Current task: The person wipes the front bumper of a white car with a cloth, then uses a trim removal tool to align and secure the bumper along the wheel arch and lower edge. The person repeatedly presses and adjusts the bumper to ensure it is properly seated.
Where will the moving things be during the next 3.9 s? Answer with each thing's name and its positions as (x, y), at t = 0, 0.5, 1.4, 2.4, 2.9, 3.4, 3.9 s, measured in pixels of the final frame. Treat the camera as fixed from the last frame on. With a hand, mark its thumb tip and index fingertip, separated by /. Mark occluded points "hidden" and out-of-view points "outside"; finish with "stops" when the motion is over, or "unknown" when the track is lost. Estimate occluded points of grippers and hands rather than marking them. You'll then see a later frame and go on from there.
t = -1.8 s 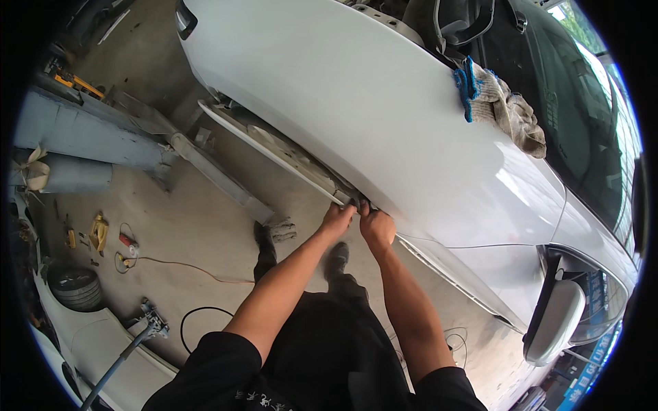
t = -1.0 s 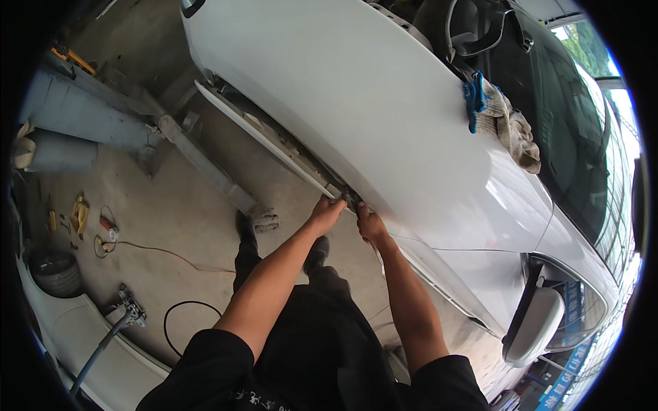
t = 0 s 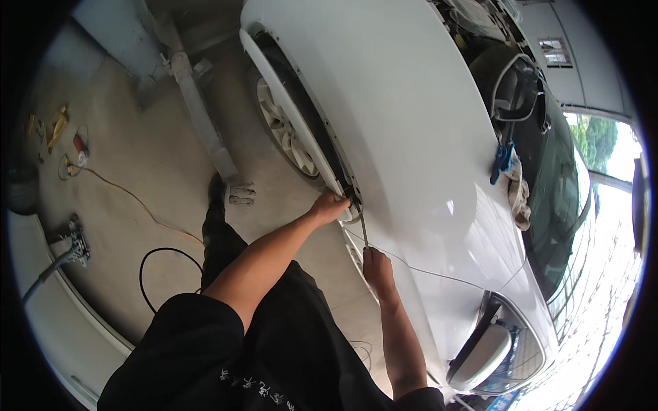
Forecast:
metal trim removal tool: (366, 244) (370, 234) (362, 225) (356, 224) (359, 224) (351, 235) (361, 233)
left hand: (347, 200)/(344, 192) (351, 201)/(348, 205) (351, 202)/(341, 201) (348, 204)/(343, 197) (347, 203)/(342, 196) (346, 199)/(339, 204) (345, 199)/(335, 203)
right hand: (368, 253)/(367, 256) (372, 245)/(372, 250) (362, 241)/(368, 240) (359, 248)/(360, 246) (363, 236)/(366, 239) (349, 237)/(344, 240) (363, 246)/(364, 243)

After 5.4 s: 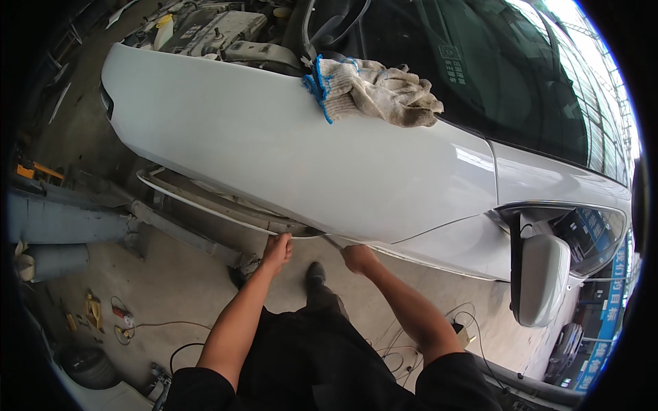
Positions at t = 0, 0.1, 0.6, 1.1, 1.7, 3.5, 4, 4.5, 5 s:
metal trim removal tool: (339, 248) (329, 246) (335, 243) (323, 245) (320, 244) (327, 251) (327, 285) (330, 279) (337, 295)
white wheel arch trim: (226, 214) (225, 211) (224, 215) (219, 213) (216, 214) (211, 217) (223, 205) (225, 211) (230, 204)
left hand: (290, 235)/(286, 243) (290, 234)/(286, 243) (291, 235)/(286, 244) (291, 234)/(288, 244) (293, 233)/(289, 241) (276, 227)/(274, 243) (274, 221)/(271, 233) (277, 231)/(272, 241) (289, 222)/(286, 228)
right hand: (342, 256)/(344, 255) (340, 256)/(342, 257) (343, 252)/(345, 253) (332, 254)/(319, 245) (322, 250)/(328, 258) (336, 258)/(337, 257) (334, 294)/(336, 293) (336, 290)/(340, 291) (346, 309)/(349, 308)

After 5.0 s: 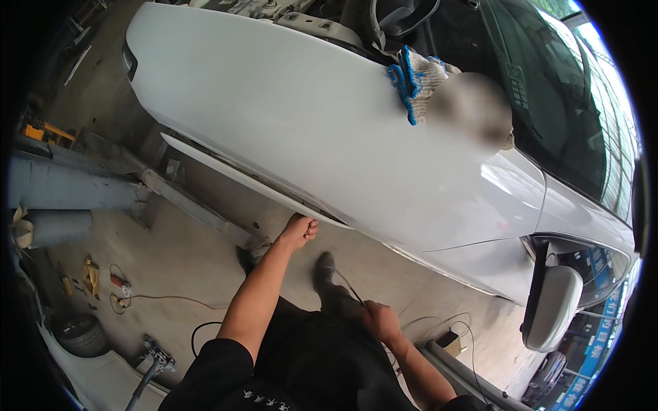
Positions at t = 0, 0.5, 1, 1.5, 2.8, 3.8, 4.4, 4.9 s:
metal trim removal tool: (357, 295) (359, 297) (344, 296) (302, 282) (172, 291) (72, 299) (71, 296) (112, 340)
white wheel arch trim: (257, 186) (258, 192) (242, 177) stops
small dark trim clips: hidden hidden hidden (237, 211) (139, 316) (80, 318) hidden hidden
left hand: (315, 213)/(312, 219) (317, 214)/(311, 221) (303, 223)/(306, 226) (238, 196)/(243, 195) (128, 315)/(128, 302) (76, 321)/(75, 310) (73, 312)/(77, 314) (112, 347)/(118, 348)
right hand: (364, 310)/(367, 309) (367, 312)/(370, 312) (351, 309)/(356, 309) (305, 300)/(312, 301) (170, 299)/(182, 295) (80, 310)/(80, 308) (78, 312)/(80, 309) (115, 355)/(120, 348)

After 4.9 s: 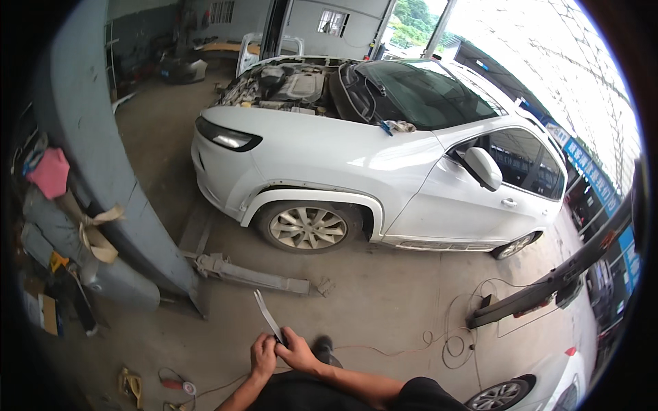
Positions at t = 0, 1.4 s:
metal trim removal tool: (272, 323) (257, 340)
left hand: (270, 337)/(274, 341) outside
right hand: (276, 343)/(279, 335) (266, 350)/(270, 348)

